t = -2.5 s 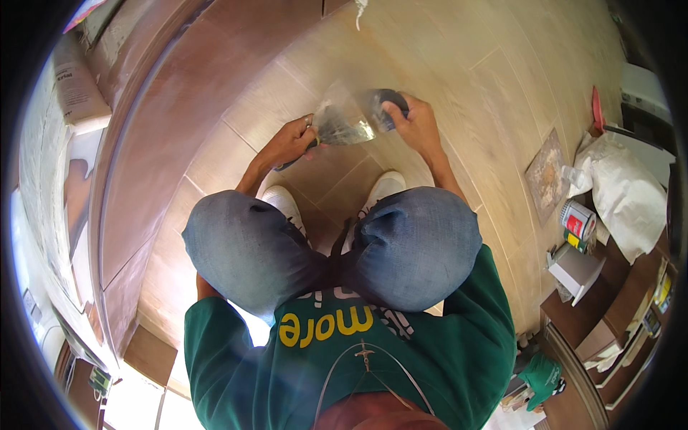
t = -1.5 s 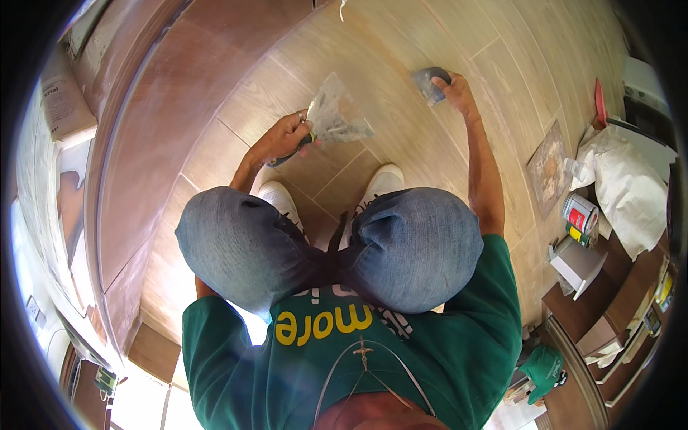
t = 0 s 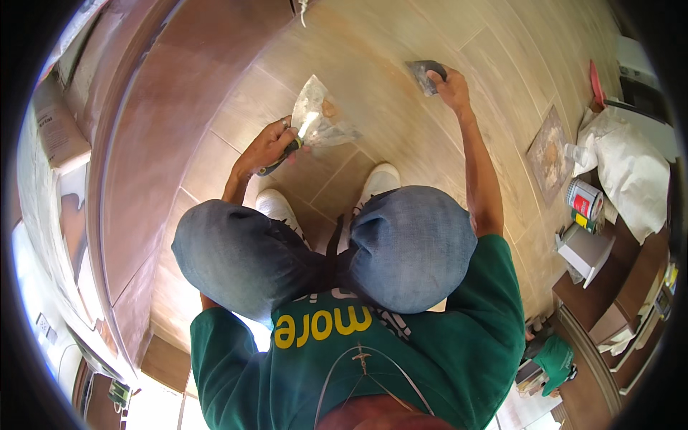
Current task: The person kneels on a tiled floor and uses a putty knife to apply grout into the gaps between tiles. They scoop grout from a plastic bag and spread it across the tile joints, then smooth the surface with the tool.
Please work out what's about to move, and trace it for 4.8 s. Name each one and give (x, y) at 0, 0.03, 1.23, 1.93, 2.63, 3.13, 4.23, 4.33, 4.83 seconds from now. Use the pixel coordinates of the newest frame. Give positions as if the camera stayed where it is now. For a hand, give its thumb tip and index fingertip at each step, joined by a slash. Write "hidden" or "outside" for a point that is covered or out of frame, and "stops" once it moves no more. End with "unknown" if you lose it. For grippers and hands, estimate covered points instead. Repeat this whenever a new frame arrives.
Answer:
wide putty knife with black and yellow handle: (307, 124) (307, 123) (309, 129) (317, 132) (315, 118) (326, 123) (311, 120) (311, 119) (317, 121)
small flat scraper with black grip: (426, 76) (427, 76) (371, 41) (398, 94) (387, 111) (427, 96) (439, 98) (441, 105) (436, 100)
left hand: (296, 128)/(306, 132) (296, 128)/(307, 132) (295, 128)/(308, 127) (301, 128)/(313, 132) (307, 119)/(318, 114) (312, 123)/(323, 117) (304, 118)/(315, 121) stops
right hand: (423, 74)/(426, 72) (425, 73)/(425, 72) (388, 45)/(366, 42) (402, 106)/(394, 94) (391, 109)/(388, 105) (427, 98)/(425, 95) (441, 96)/(442, 96) (442, 102)/(444, 102) (438, 97)/(442, 96)

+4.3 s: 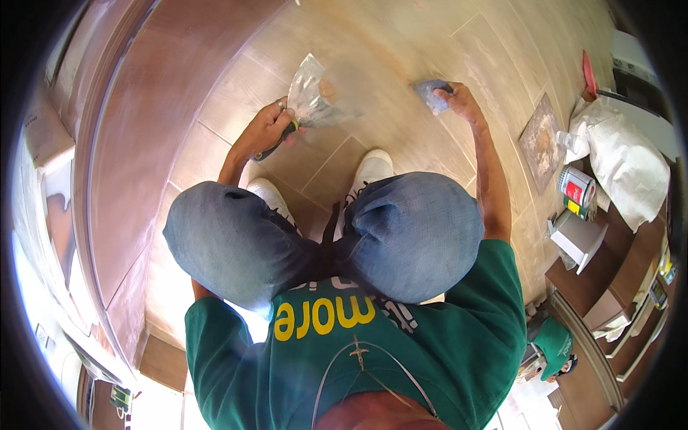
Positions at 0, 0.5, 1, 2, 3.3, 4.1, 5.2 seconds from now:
wide putty knife with black and yellow handle: (302, 109) (308, 111) (303, 110) (301, 112) (310, 121) (304, 112) (402, 124)
small flat scraper with black grip: (433, 95) (429, 90) (422, 74) (441, 99) (417, 106) (429, 90) (509, 194)
left hand: (294, 109)/(305, 112) (295, 111)/(307, 112) (290, 111)/(302, 113) (291, 112)/(301, 114) (296, 120)/(307, 122) (289, 114)/(301, 116) (393, 118)/(399, 126)
right hand: (435, 92)/(436, 91) (431, 86)/(434, 86) (423, 72)/(425, 71) (444, 97)/(445, 99) (423, 102)/(413, 95) (441, 100)/(421, 90) (506, 197)/(508, 180)

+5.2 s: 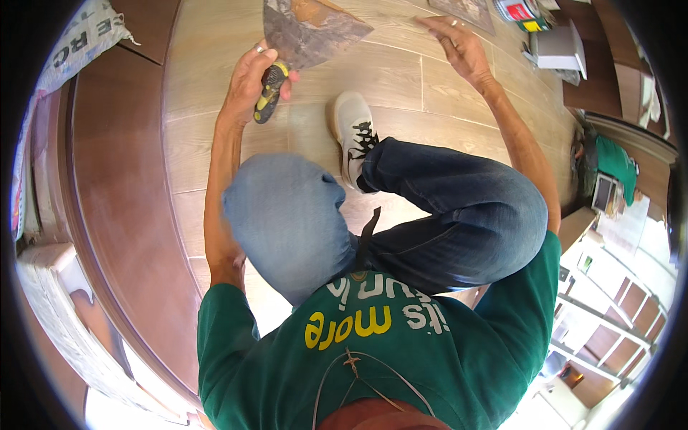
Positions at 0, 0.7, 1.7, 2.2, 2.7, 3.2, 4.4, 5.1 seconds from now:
wide putty knife with black and yellow handle: (292, 48) (316, 41) (331, 72) (308, 83) (309, 82) (309, 83) (322, 79) (319, 82)
small flat scraper with black grip: (439, 29) (392, 31) (367, 37) (364, 38) (360, 34) (381, 34) (361, 51) (398, 46)
left hand: (279, 49)/(294, 53) (317, 57)/(323, 50) (326, 78)/(326, 86) (305, 85)/(310, 87) (306, 85)/(310, 87) (307, 85)/(312, 86) (322, 82)/(323, 89) (317, 83)/(321, 85)
right hand: (440, 33)/(426, 19) (397, 30)/(396, 24) (367, 33)/(368, 36) (363, 33)/(368, 32) (363, 31)/(366, 27) (382, 31)/(384, 30) (361, 46)/(359, 49) (398, 42)/(398, 40)

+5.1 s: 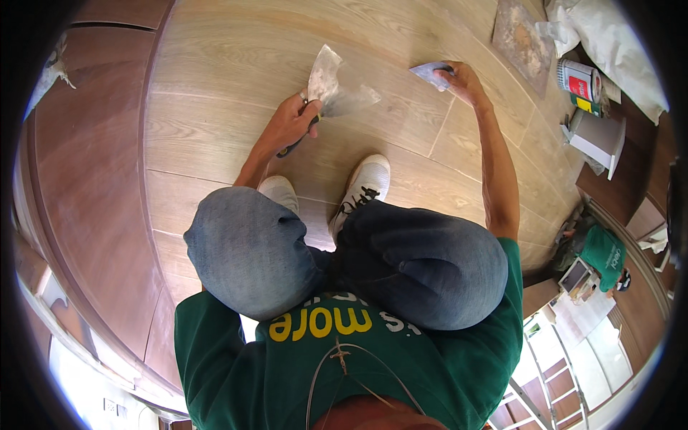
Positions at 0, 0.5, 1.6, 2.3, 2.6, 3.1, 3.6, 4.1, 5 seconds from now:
small flat scraper with black grip: (433, 74) (429, 67) (440, 71) (420, 69) (426, 87) (409, 82) (380, 85) (390, 80) (452, 105)
left hand: (319, 102)/(325, 101) (320, 103)/(326, 104) (322, 111)/(329, 113) (315, 112)/(323, 113) (315, 114)/(323, 113) (303, 106)/(313, 105) (309, 108)/(307, 119) (326, 103)/(318, 116) (316, 90)/(320, 99)
right hand: (435, 71)/(436, 67) (431, 62)/(433, 59) (443, 71)/(441, 70) (425, 83)/(417, 68) (427, 91)/(420, 78) (412, 90)/(404, 73) (400, 96)/(376, 83) (412, 89)/(382, 84) (454, 115)/(449, 98)

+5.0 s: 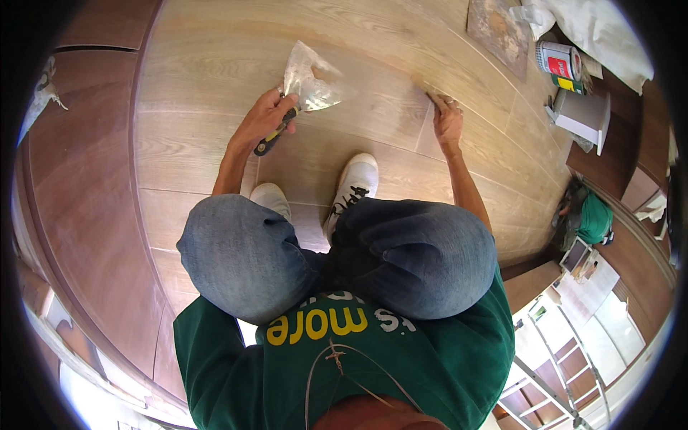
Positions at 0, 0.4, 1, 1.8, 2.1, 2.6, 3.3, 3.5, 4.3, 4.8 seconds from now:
wide putty knife with black and yellow handle: (302, 95) (303, 96) (305, 100) (284, 95) (263, 93) (237, 117) (283, 132) (280, 127) (271, 109) (274, 119)
small flat scraper with black grip: (434, 98) (440, 95) (442, 96) (440, 97) (422, 76) (307, 55) (349, 103) (361, 83) (394, 62) (392, 64)
left hand: (298, 93)/(303, 102) (298, 97)/(303, 103) (298, 101)/(305, 102) (285, 100)/(294, 106) (255, 96)/(270, 96) (225, 123)/(239, 125) (265, 134)/(279, 136) (270, 125)/(281, 131) (266, 107)/(276, 109) (267, 118)/(279, 118)
right hand: (437, 107)/(431, 91) (447, 108)/(441, 95) (447, 104)/(442, 92) (432, 108)/(427, 94) (423, 79)/(426, 77) (322, 72)/(312, 55) (372, 118)/(337, 114) (391, 95)/(355, 85) (403, 69)/(390, 59) (395, 73)/(385, 58)

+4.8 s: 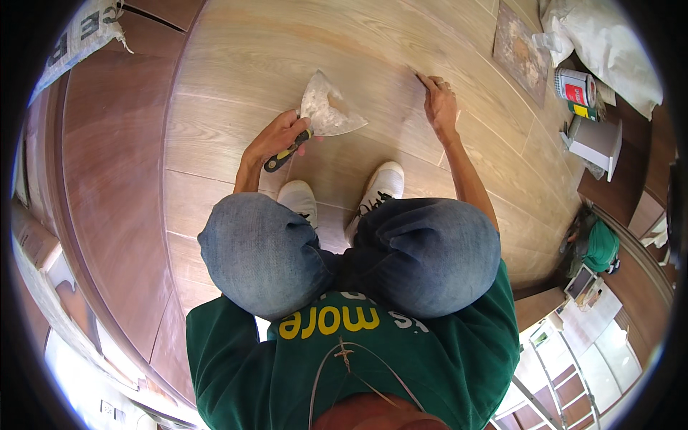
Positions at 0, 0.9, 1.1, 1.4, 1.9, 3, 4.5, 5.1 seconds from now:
wide putty knife with black and yellow handle: (315, 119) (317, 125) (316, 131) (323, 134) (312, 116) (293, 117) (287, 131) (305, 132)
small flat scraper with black grip: (425, 82) (432, 94) (402, 107) (386, 114) (365, 87) (366, 54) (395, 35) (362, 122)
left hand: (310, 118)/(319, 120) (309, 124)/(318, 130) (308, 130)/(316, 137) (310, 131)/(315, 140) (305, 113)/(313, 120) (283, 117)/(294, 122) (279, 131)/(290, 135) (291, 131)/(306, 133)
right hand: (427, 91)/(419, 76) (432, 99)/(425, 88) (409, 119)/(397, 104) (407, 130)/(384, 118) (389, 91)/(364, 92) (376, 65)/(362, 52) (395, 33)/(396, 34) (382, 132)/(362, 127)

